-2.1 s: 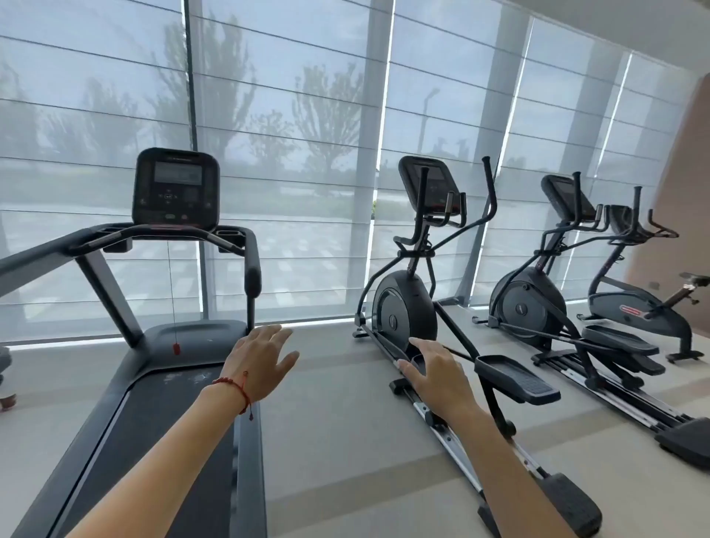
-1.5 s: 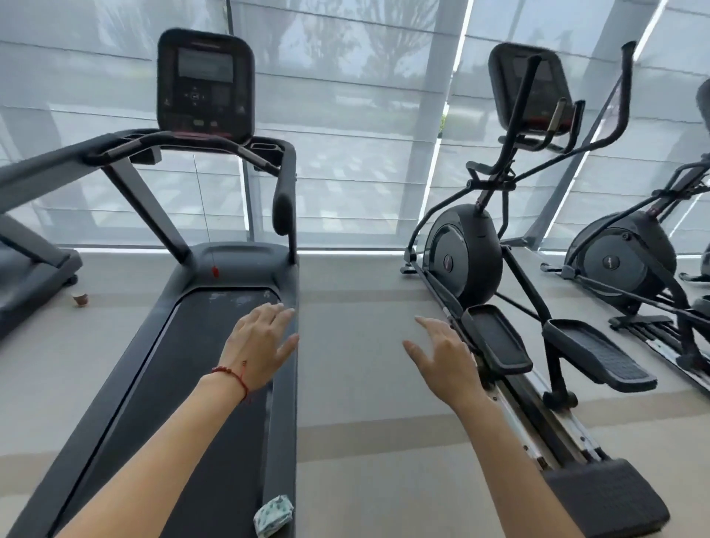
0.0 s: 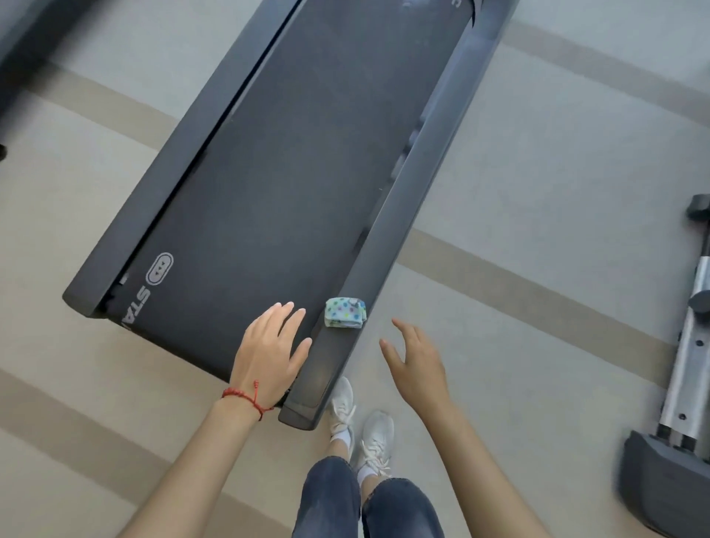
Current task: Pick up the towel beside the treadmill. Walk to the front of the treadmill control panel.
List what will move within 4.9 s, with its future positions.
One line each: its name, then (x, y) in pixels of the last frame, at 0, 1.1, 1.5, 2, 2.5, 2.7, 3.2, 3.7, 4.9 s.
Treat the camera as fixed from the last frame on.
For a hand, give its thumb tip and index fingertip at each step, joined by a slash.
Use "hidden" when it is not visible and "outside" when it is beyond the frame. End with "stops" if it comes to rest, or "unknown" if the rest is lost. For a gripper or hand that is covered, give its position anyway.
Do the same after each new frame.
light blue polka-dot towel: (345, 313) (347, 312) (350, 309) (348, 306) (352, 323) (357, 343) (397, 463) outside outside
left hand: (309, 327)/(297, 320) (315, 338)/(309, 332) (314, 337)/(308, 330) (312, 338)/(307, 329) (296, 340)/(291, 329) (284, 356)/(280, 339) (273, 483)/(265, 447) outside outside
right hand: (385, 336)/(394, 315) (354, 308)/(358, 306) (352, 299)/(353, 286) (340, 303)/(355, 305) (346, 316)/(353, 312) (351, 337)/(357, 329) (391, 451)/(431, 396) outside outside

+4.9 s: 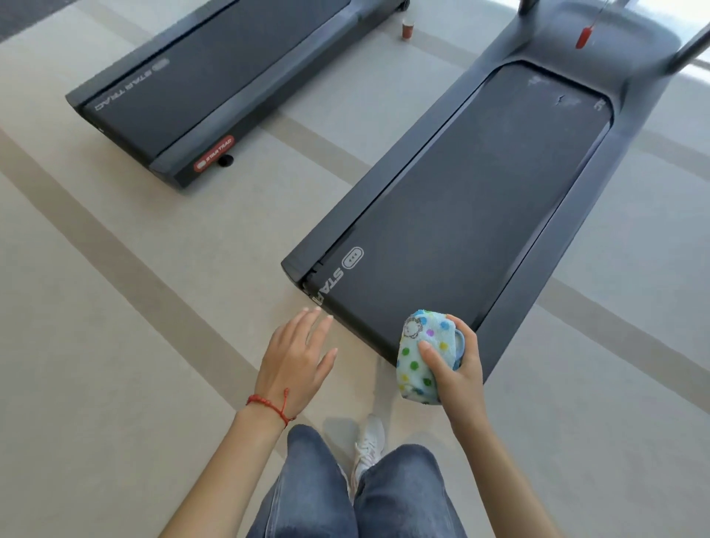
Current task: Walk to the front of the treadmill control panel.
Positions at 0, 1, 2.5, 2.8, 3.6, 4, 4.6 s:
light blue polka-dot towel: (427, 355) (509, 166) outside outside outside outside outside
left hand: (333, 341)/(325, 323) (433, 133)/(433, 129) outside outside outside outside outside
right hand: (420, 343)/(441, 318) (511, 150)/(539, 147) outside outside outside outside outside

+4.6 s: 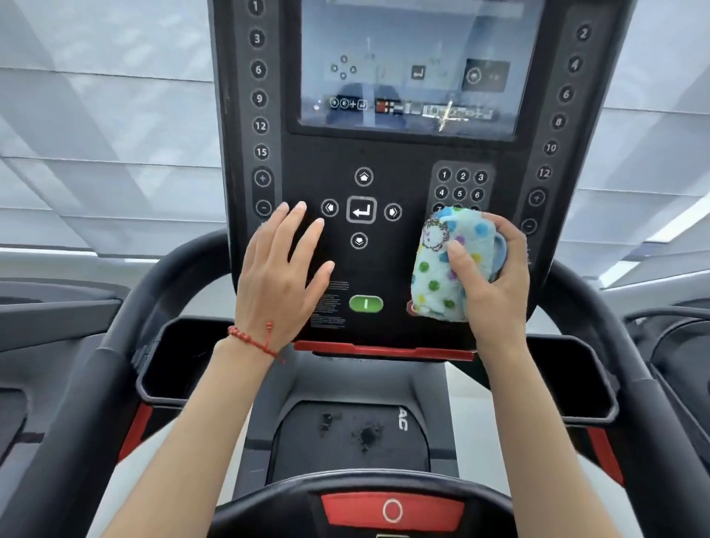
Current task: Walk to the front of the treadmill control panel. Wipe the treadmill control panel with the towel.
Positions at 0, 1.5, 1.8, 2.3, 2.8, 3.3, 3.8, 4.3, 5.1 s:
light blue polka-dot towel: (454, 264) (335, 23) (383, 19) (389, 35) (406, 61) (524, 69) (375, 10) (414, 20) (262, 31)
left hand: (322, 250)/(311, 216) (305, 182)/(297, 138) (306, 180)/(296, 136) (306, 181)/(296, 137) (306, 182)/(298, 140) (319, 186)/(312, 144) (319, 187)/(311, 145) (318, 187)/(312, 144) (263, 220)/(257, 179)
right hand: (452, 243)/(480, 220) outside outside (356, 2)/outside (376, 39)/(406, 21) (511, 28)/(542, 25) outside outside (228, 6)/outside

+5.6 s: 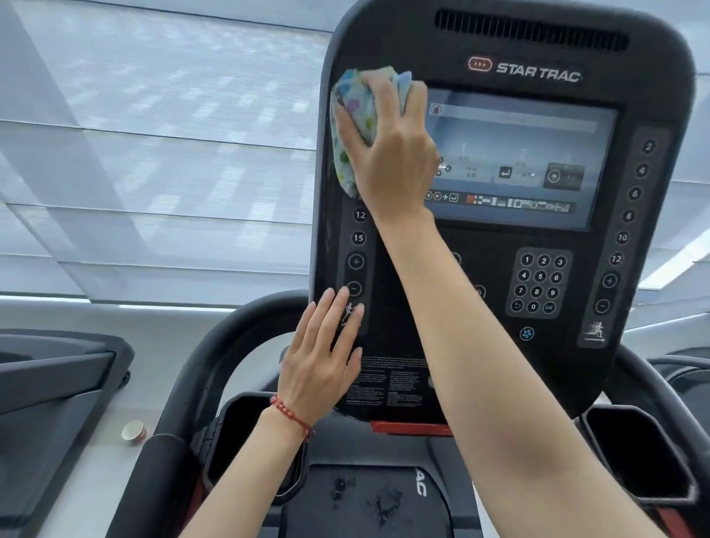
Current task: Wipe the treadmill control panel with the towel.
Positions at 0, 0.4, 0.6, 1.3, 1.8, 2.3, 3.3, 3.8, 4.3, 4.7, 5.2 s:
light blue polka-dot towel: (365, 128) (385, 241) (402, 245) (382, 285) (500, 310) (391, 334) (483, 311) (505, 260) (639, 283) (585, 364) (625, 233)
left hand: (355, 333)/(356, 298) (353, 336)/(355, 300) (356, 333)/(357, 299) (342, 336)/(333, 296) (335, 340)/(327, 300) (343, 344)/(335, 305) (414, 328)/(408, 288) (416, 329)/(410, 290) (460, 327)/(457, 289) (503, 313)/(504, 275) (506, 296)/(505, 255)
right hand: (339, 108)/(365, 93) (362, 225)/(386, 206) (383, 229)/(409, 210) (360, 274)/(386, 255) (487, 289)/(507, 285) (374, 323)/(396, 302) (465, 296)/(489, 280) (492, 242)/(508, 229) (628, 261)/(657, 255) (563, 349)/(589, 337) (612, 212)/(637, 198)

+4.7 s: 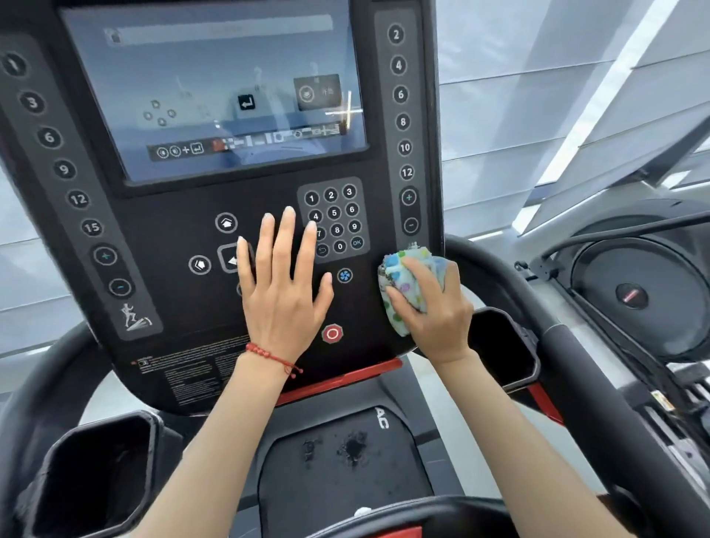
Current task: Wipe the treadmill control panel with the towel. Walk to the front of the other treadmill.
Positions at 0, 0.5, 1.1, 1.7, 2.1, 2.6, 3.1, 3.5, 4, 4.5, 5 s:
light blue polka-dot towel: (409, 288) (406, 142) outside outside outside (2, 11) (179, 187) (382, 349) outside outside hidden
left hand: (320, 260)/(305, 220) (316, 242)/(296, 199) (315, 239)/(296, 193) (231, 260)/(201, 217) (197, 273)/(168, 230) (185, 284)/(156, 239) (178, 315)/(150, 270) (284, 373)/(268, 321) (579, 537)/(580, 470) outside outside
right hand: (389, 280)/(408, 260) (384, 121)/(406, 99) outside outside outside outside (133, 151)/(156, 117) (359, 310)/(379, 282) outside outside unknown

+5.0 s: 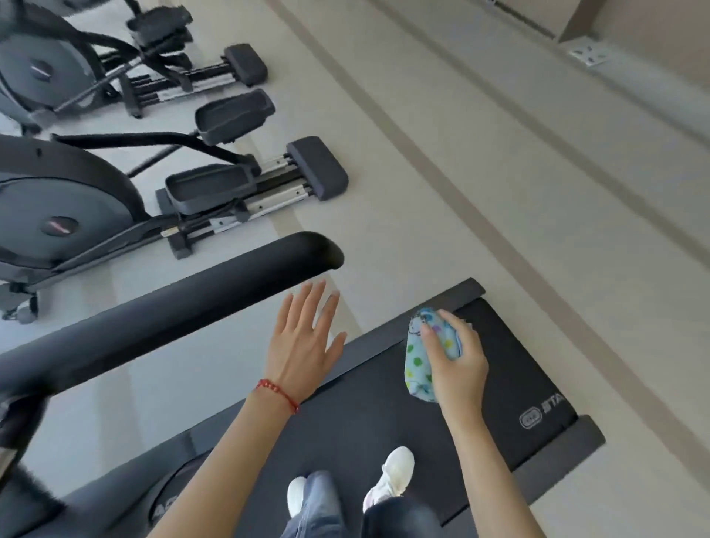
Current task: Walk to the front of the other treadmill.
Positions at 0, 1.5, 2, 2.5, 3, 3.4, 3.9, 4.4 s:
light blue polka-dot towel: (432, 354) outside outside outside outside outside outside outside
left hand: (341, 328)/(331, 296) (670, 231)/(671, 215) outside outside outside outside outside outside
right hand: (423, 327)/(433, 312) outside outside outside outside outside outside outside

